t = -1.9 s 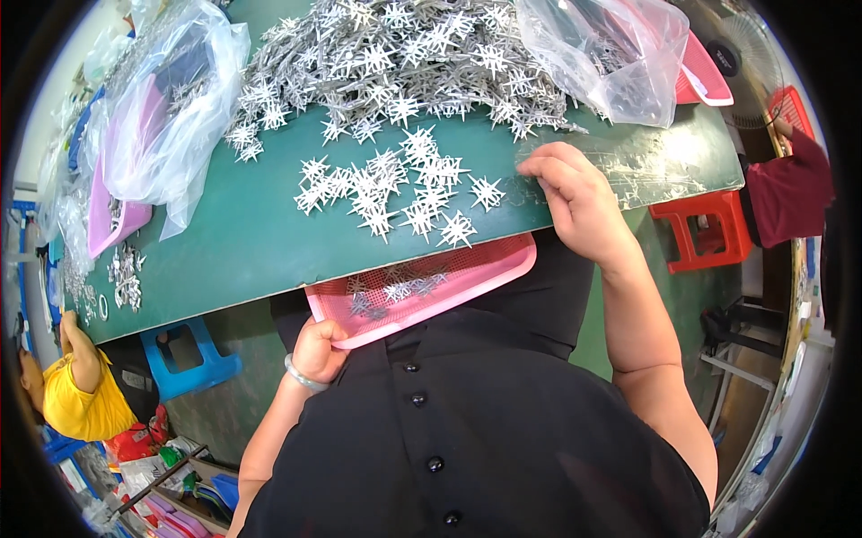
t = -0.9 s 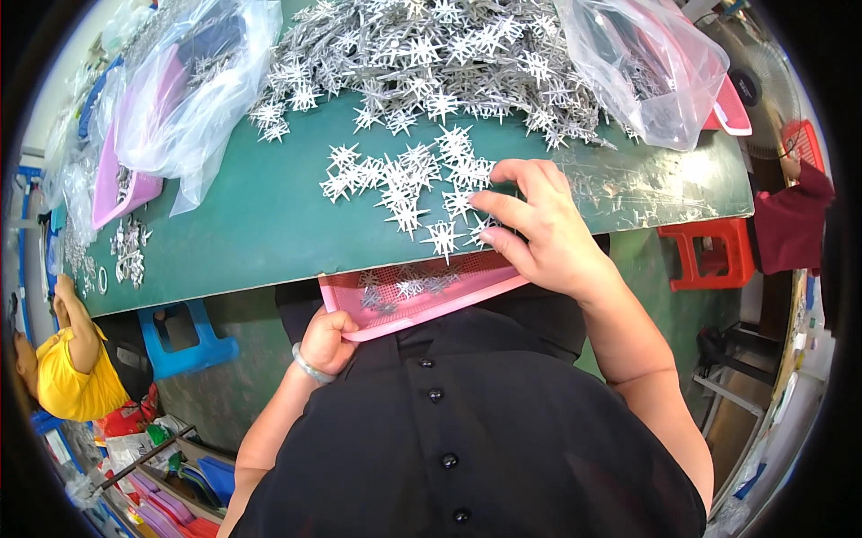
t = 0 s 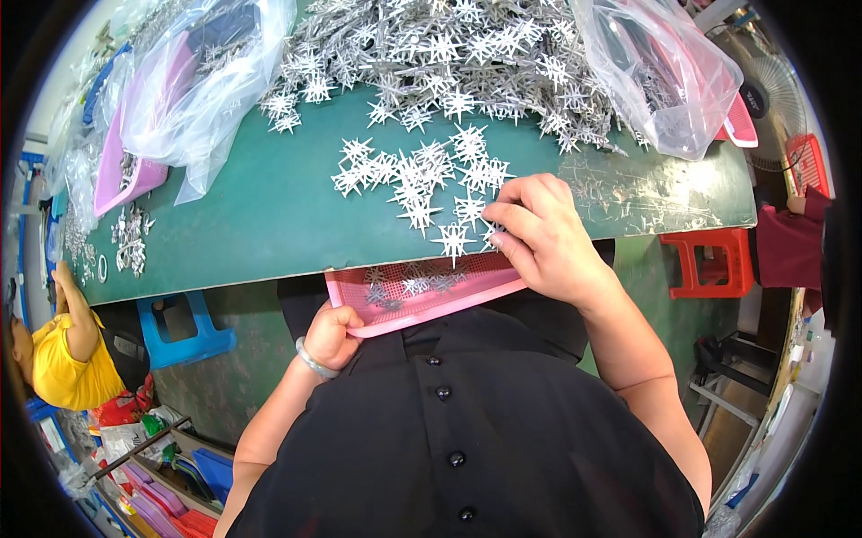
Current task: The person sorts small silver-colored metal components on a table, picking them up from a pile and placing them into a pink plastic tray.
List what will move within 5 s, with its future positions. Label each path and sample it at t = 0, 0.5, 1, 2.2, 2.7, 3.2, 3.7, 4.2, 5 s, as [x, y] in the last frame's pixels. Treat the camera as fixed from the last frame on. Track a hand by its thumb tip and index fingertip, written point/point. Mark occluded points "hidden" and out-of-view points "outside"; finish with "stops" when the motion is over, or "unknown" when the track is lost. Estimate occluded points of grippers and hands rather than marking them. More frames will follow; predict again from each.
pink plastic mesh tray: [428, 292] [433, 290] [438, 290] [439, 290] [441, 291] [449, 291] [441, 293] stops
silver spider-shaped metal piece: [469, 210] [471, 216] [471, 216] [471, 216] [471, 216] [471, 216] [465, 256] hidden hidden
right hand: [500, 237]/[495, 214] [516, 214]/[512, 193] [527, 198]/[528, 178] [491, 180]/[496, 153] [508, 172]/[485, 150] [492, 188]/[487, 158] [489, 254]/[486, 223] [442, 245]/[437, 206] [453, 229]/[438, 210]

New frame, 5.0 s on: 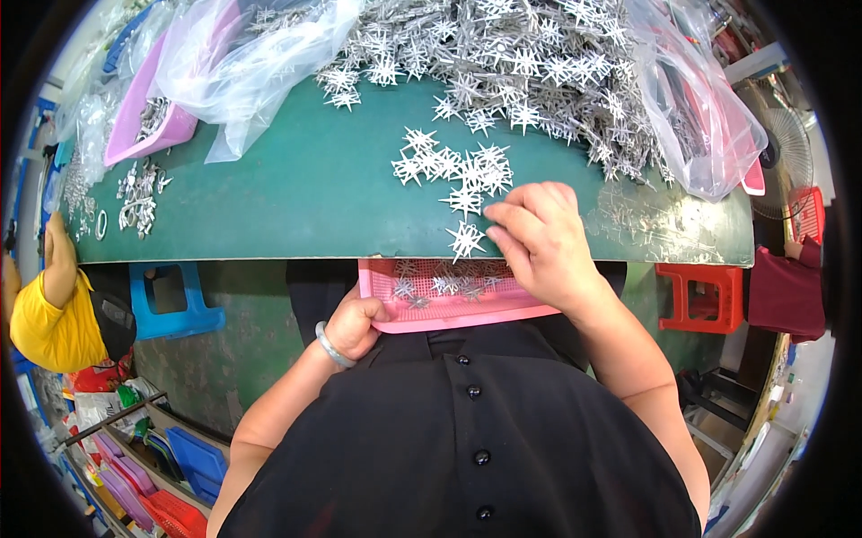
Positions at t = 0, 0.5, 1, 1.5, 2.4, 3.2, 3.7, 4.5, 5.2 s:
right hand: [501, 233]/[493, 212] [481, 218]/[465, 199] [519, 180]/[515, 160] [596, 152]/[595, 131] [483, 207]/[482, 198] [508, 205]/[504, 186] [530, 243]/[531, 226] [514, 233]/[512, 211] [500, 198]/[498, 174]

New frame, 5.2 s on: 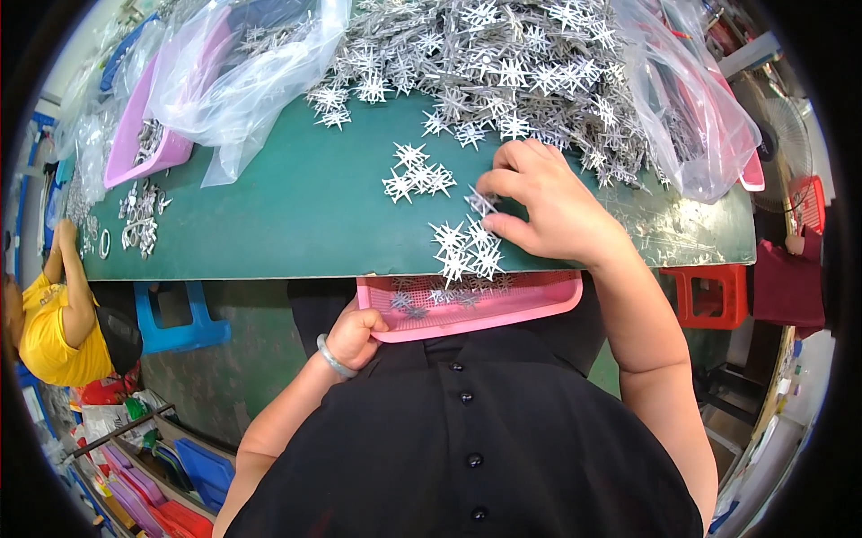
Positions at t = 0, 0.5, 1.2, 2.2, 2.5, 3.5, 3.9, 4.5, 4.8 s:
silver spider-shaped metal piece: [409, 156] [409, 156] [409, 156] [409, 156] [418, 156] [501, 172] [530, 184] [543, 192] [548, 195]
right hand: [495, 212]/[493, 188] [465, 210]/[465, 173] [484, 228]/[501, 198] [457, 156]/[432, 129] [456, 162]/[429, 140] [511, 166]/[511, 157] [529, 171]/[528, 166] [532, 182]/[533, 170] [532, 186]/[534, 175]

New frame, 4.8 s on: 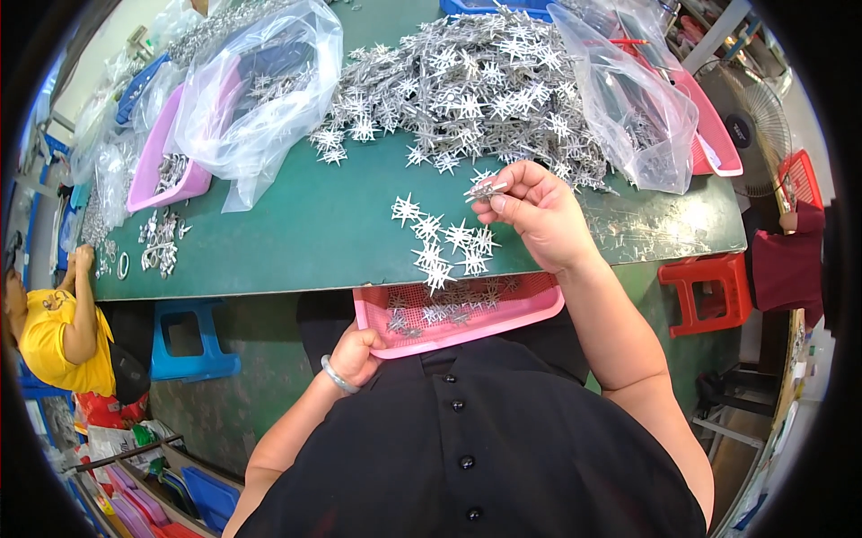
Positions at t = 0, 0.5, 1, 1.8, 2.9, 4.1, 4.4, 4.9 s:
silver spider-shaped metal piece: hidden hidden [483, 181] [483, 181] [483, 181] [494, 182] [493, 192] [490, 212]
right hand: [495, 198]/[496, 188] [497, 199]/[500, 192] [631, 102]/[625, 81] [424, 211]/[418, 197] [454, 240]/[443, 233] [509, 182]/[506, 178] [508, 190]/[506, 189] [506, 208]/[504, 210]

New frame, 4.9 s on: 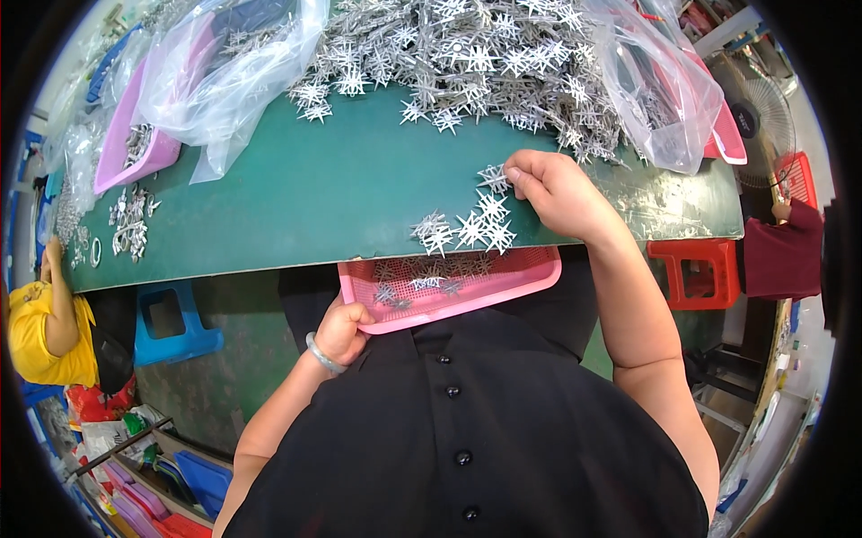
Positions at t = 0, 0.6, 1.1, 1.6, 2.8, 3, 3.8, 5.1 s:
silver spider-shaped metal piece: [494, 178] [492, 187] [491, 192] [492, 199] hidden hidden hidden hidden
right hand: [512, 174]/[509, 176] [510, 182]/[507, 183] [512, 188]/[507, 187] [514, 196]/[509, 193] [450, 105]/[445, 55] [439, 37]/outside [450, 81]/[447, 50] [472, 110]/[472, 84]

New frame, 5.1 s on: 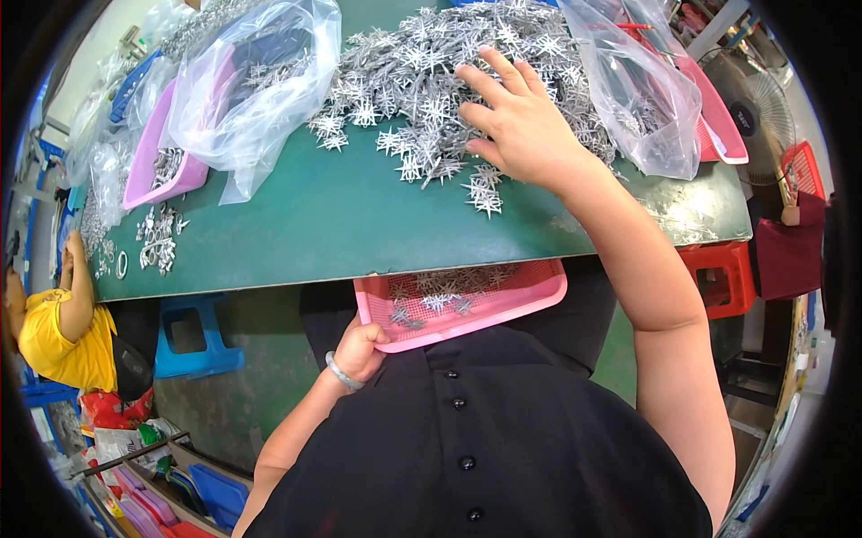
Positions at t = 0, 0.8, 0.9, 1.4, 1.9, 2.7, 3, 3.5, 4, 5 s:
silver spider-shaped metal piece: hidden hidden hidden hidden hidden [408, 189] [398, 192] [414, 173] [420, 236] [420, 236]
right hand: [474, 136]/[473, 112] [433, 165]/[431, 164] [435, 184]/[436, 184] [490, 228]/[476, 217] [462, 220]/[449, 198] [434, 199]/[427, 176] [415, 186]/[414, 174] [434, 175]/[436, 164] [450, 213]/[436, 204] [482, 268]/[481, 241]

